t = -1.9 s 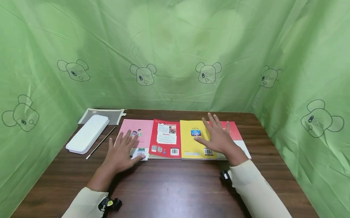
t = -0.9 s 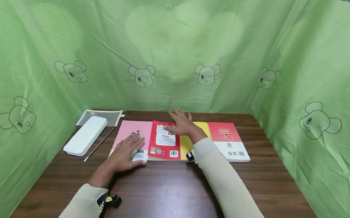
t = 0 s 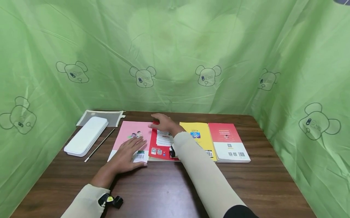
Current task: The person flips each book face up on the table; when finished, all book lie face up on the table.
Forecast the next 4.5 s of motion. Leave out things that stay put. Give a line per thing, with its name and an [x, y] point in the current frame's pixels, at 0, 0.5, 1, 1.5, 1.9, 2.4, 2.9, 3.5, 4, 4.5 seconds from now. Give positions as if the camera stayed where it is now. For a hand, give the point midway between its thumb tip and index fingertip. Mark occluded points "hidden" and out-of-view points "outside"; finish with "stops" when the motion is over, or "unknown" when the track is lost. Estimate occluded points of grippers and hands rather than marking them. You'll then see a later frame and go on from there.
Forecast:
pink book with cartoon children: [132, 140] [132, 140] [132, 140] [132, 140] [132, 140] [131, 139] [133, 136] [137, 134] [140, 132] [142, 133]
left hand: [145, 154] [146, 154] [146, 155] [145, 156] [144, 156] [142, 153] [142, 146] [140, 141] [138, 138] [138, 138]
right hand: [149, 121] [150, 124] [150, 126] [149, 126] [149, 126] [147, 123] [146, 117] [145, 111] [144, 108] [142, 107]

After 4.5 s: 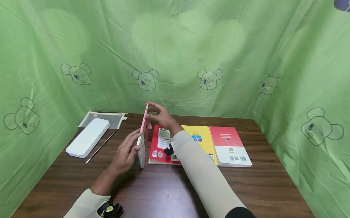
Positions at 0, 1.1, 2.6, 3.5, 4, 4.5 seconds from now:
pink book with cartoon children: [143, 134] [142, 135] [135, 138] [132, 140] [133, 144] [133, 144]
left hand: [139, 140] [133, 141] [121, 147] [115, 151] [118, 154] [128, 158]
right hand: [144, 109] [139, 110] [130, 117] [128, 123] [135, 124] [146, 120]

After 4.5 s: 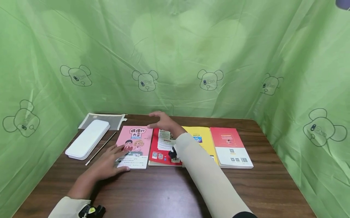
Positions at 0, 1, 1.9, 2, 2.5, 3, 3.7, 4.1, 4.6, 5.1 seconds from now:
left hand: [128, 160] [130, 159] [158, 154] [164, 155] [178, 163] [177, 162] [177, 160] [177, 161] [177, 158] [176, 150]
right hand: [146, 121] [170, 125] [177, 126] [177, 126] [177, 129] [176, 130] [175, 132] [175, 132] [174, 128] [177, 120]

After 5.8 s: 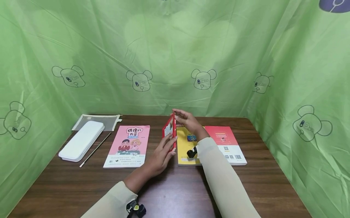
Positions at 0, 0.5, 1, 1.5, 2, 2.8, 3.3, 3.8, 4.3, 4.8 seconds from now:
red book with colorful illustrated cover: [170, 137] [173, 137] [175, 138] [173, 138] [171, 139] [164, 140] [164, 142] [163, 143] stops
left hand: [175, 146] [176, 145] [176, 145] [174, 146] [169, 148] [156, 149] [155, 152] [153, 153] [151, 156] [151, 160]
right hand: [172, 113] [173, 113] [172, 114] [170, 115] [168, 117] [158, 123] [157, 126] [155, 129] [153, 131] [154, 134]

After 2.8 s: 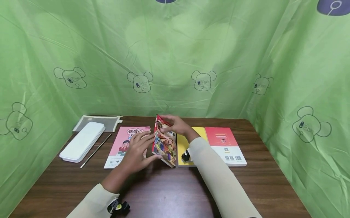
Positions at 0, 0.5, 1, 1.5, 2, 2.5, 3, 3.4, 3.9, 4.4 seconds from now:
left hand: [157, 149] [156, 152] [153, 154] [151, 157] [151, 161] [156, 157] [175, 156] [185, 157] [196, 156] [205, 159]
right hand: [159, 123] [157, 127] [155, 130] [153, 132] [155, 134] [158, 134] [170, 127] [183, 127] [197, 126] [201, 127]

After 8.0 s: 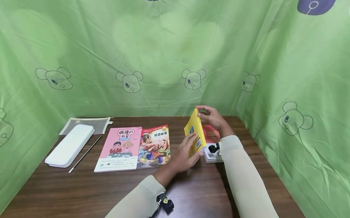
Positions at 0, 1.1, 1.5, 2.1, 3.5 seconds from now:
yellow book: [195, 135] [199, 135] [199, 136] [196, 138] [189, 143]
left hand: [200, 144] [206, 143] [204, 143] [195, 148] [181, 154]
right hand: [196, 112] [196, 112] [194, 113] [189, 116] [174, 124]

